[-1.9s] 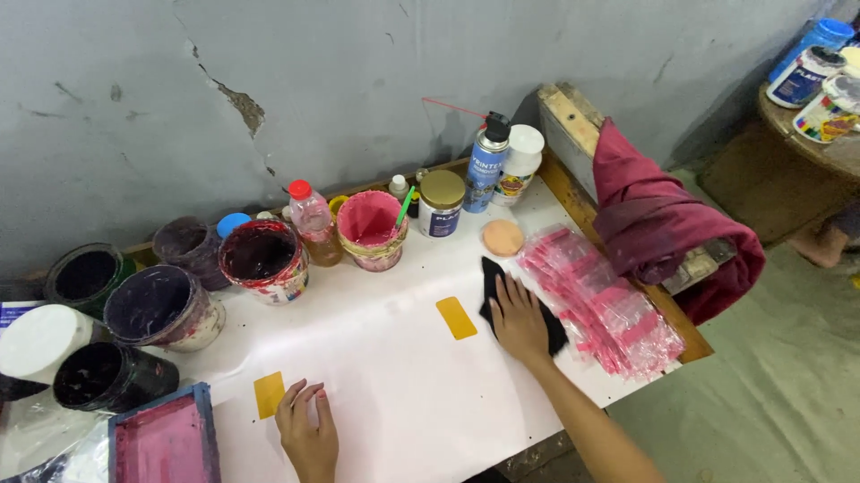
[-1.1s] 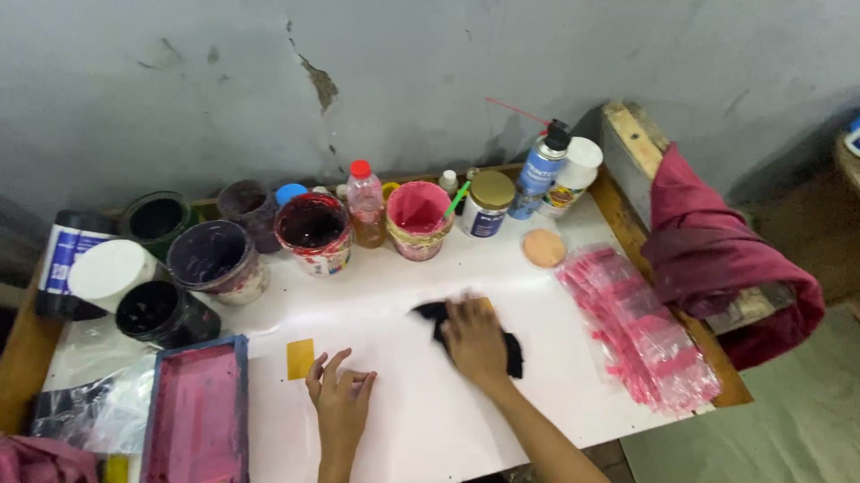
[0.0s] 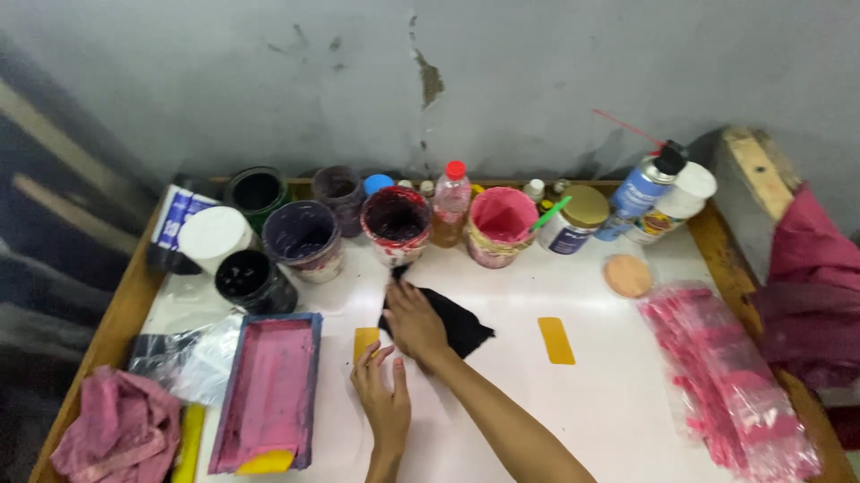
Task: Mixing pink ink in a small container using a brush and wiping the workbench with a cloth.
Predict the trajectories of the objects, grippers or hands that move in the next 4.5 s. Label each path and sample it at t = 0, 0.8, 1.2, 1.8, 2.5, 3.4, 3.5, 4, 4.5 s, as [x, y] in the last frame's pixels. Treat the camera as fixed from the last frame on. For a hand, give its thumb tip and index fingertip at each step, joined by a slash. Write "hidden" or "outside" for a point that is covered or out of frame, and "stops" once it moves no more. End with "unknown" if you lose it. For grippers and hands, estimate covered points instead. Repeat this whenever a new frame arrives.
black cloth: [438, 322] [455, 343] [483, 307] [509, 361] [584, 347] [551, 387] [536, 381] [615, 371] [611, 376]
left hand: [397, 362]/[391, 348] [392, 363]/[391, 348] [397, 362]/[390, 348] [419, 363]/[402, 340] [443, 356]/[417, 328] [449, 356]/[436, 326] [449, 360]/[441, 330] [452, 365]/[435, 331] [448, 369]/[438, 378]
right hand: [385, 312]/[387, 285] [409, 323]/[417, 293] [442, 307]/[443, 278] [458, 334]/[481, 306] [525, 327]/[537, 298] [482, 368]/[496, 335] [471, 368]/[471, 336] [572, 332]/[585, 309] [497, 341]/[502, 346]

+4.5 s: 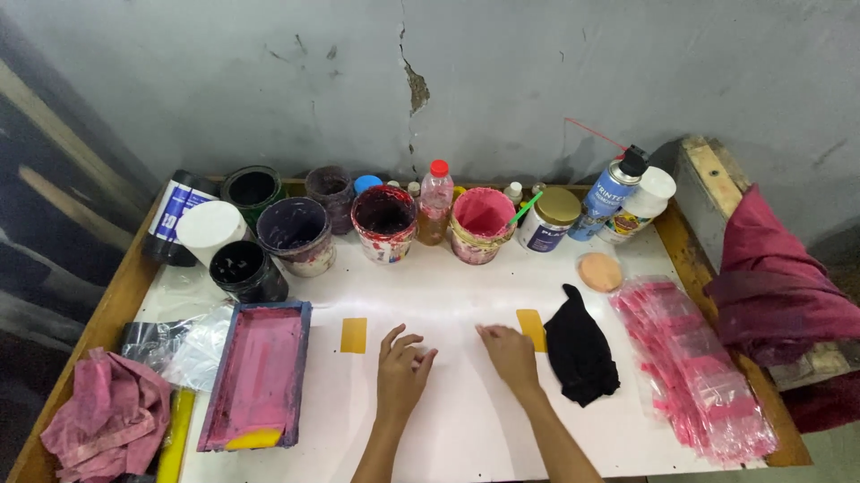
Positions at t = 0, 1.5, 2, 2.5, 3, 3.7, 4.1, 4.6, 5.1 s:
pink ink container: [482, 224] [457, 294] [462, 326] stops
green-handled mixing brush: [523, 211] [523, 211] [492, 355] [504, 354] [498, 344] [476, 351] [487, 345] [489, 344] [489, 354]
left hand: [432, 352]/[423, 361] [480, 332]/[431, 281] [459, 343]/[428, 297] [464, 351]/[429, 300] [461, 349]/[425, 294] [459, 346]/[425, 298] [462, 353]/[426, 298] [467, 357]/[431, 301] [463, 349]/[431, 297]
right hand: [479, 329]/[484, 335] [502, 319]/[525, 279] [507, 364]/[496, 352] [517, 371]/[508, 358] [521, 360]/[509, 348] [486, 384]/[474, 358] [512, 377]/[490, 358] [503, 378]/[494, 357] [518, 363]/[498, 356]

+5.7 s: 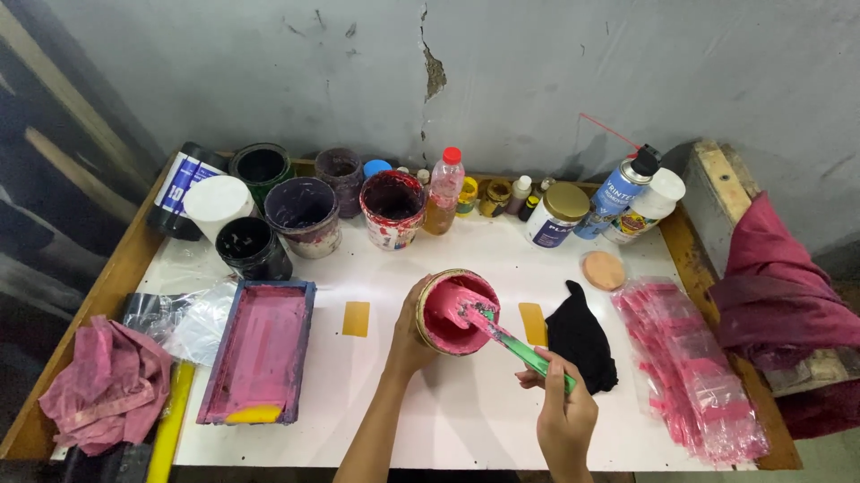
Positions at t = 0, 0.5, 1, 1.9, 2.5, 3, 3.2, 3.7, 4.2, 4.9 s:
pink ink container: [457, 311] [455, 310] [457, 310] [459, 314] [466, 320] [468, 321] [467, 318] [465, 319] [466, 319] [471, 324]
green-handled mixing brush: [508, 341] [508, 345] [504, 344] [505, 341] [481, 352] [491, 352] [502, 344] [501, 348] stops
left hand: [461, 334]/[426, 280] [459, 335]/[426, 278] [461, 337]/[427, 278] [460, 336]/[427, 279] [460, 338]/[433, 287] [459, 334]/[439, 291] [462, 337]/[436, 287] [464, 342]/[436, 287] [460, 336]/[436, 288] [459, 332]/[443, 292]
right hand: [558, 366]/[538, 351] [552, 386]/[539, 364] [543, 383]/[532, 364] [537, 372]/[528, 353] [504, 381]/[492, 360] [519, 363]/[503, 355] [539, 359]/[520, 347] [531, 373]/[519, 352] [542, 371]/[525, 360] [531, 356]/[513, 355]

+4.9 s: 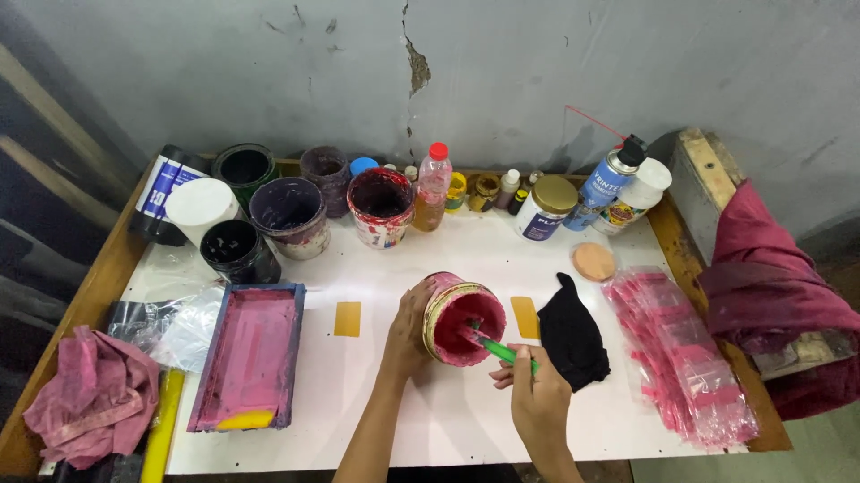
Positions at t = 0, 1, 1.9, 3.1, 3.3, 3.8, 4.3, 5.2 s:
green-handled mixing brush: [497, 349] [492, 353] [479, 365] [474, 357] [488, 352] [494, 353] [509, 346] [502, 363]
right hand: [524, 350]/[506, 349] [513, 358]/[499, 353] [493, 386]/[485, 364] [473, 386]/[468, 362] [487, 380]/[484, 357] [518, 362]/[500, 354] [548, 367]/[527, 351] [526, 376]/[511, 359]

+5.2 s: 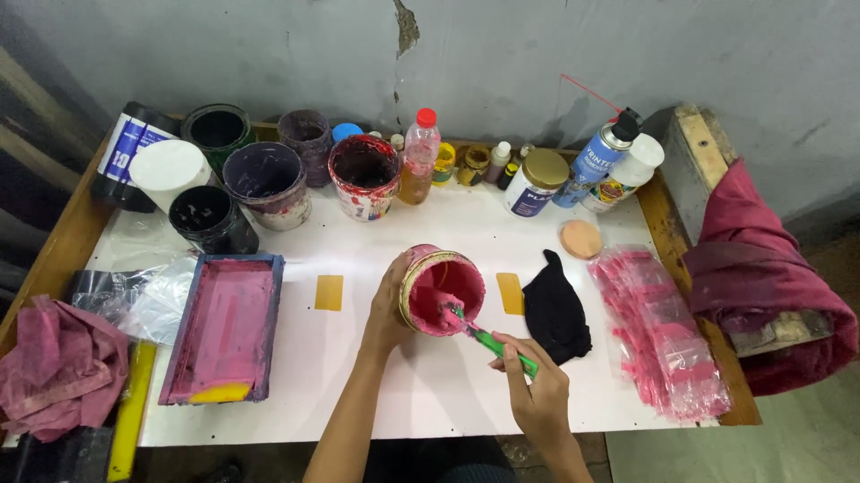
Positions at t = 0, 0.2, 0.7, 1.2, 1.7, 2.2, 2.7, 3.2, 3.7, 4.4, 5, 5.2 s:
pink ink container: [442, 290] [442, 292] [439, 289] [442, 292] [444, 295] [440, 287] [442, 291] [446, 292] [449, 292] [432, 286] [425, 280] [426, 280]
green-handled mixing brush: [485, 338] [484, 337] [471, 344] [473, 330] [468, 332] [463, 324] [444, 324] [453, 327] [471, 324] [489, 319] stops
right hand: [509, 351]/[494, 334] [506, 349]/[491, 334] [488, 363]/[478, 342] [490, 354]/[480, 328] [483, 351]/[472, 330] [468, 344]/[462, 323] [456, 352]/[443, 322] [477, 360]/[456, 335] [483, 338]/[473, 318] [527, 335]/[506, 323] [533, 358]/[516, 335] [525, 362]/[512, 338]

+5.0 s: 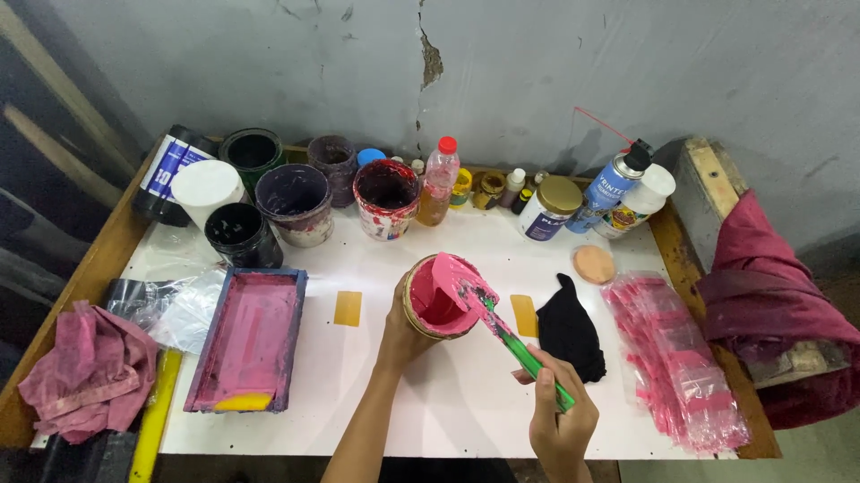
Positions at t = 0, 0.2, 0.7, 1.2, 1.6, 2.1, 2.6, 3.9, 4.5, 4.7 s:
pink ink container: [442, 297] [443, 297] [448, 304] stops
green-handled mixing brush: [505, 335] [502, 335] [484, 324] [477, 330] [477, 337] [475, 340] [482, 343] [468, 340] [481, 316] [459, 338]
right hand: [549, 373]/[532, 350] [541, 377]/[528, 353] [491, 349]/[487, 322] [488, 356]/[479, 333] [485, 364]/[477, 337] [484, 365]/[479, 340] [497, 347]/[485, 338] [481, 352]/[466, 334] [489, 331]/[481, 311] [467, 360]/[458, 334]

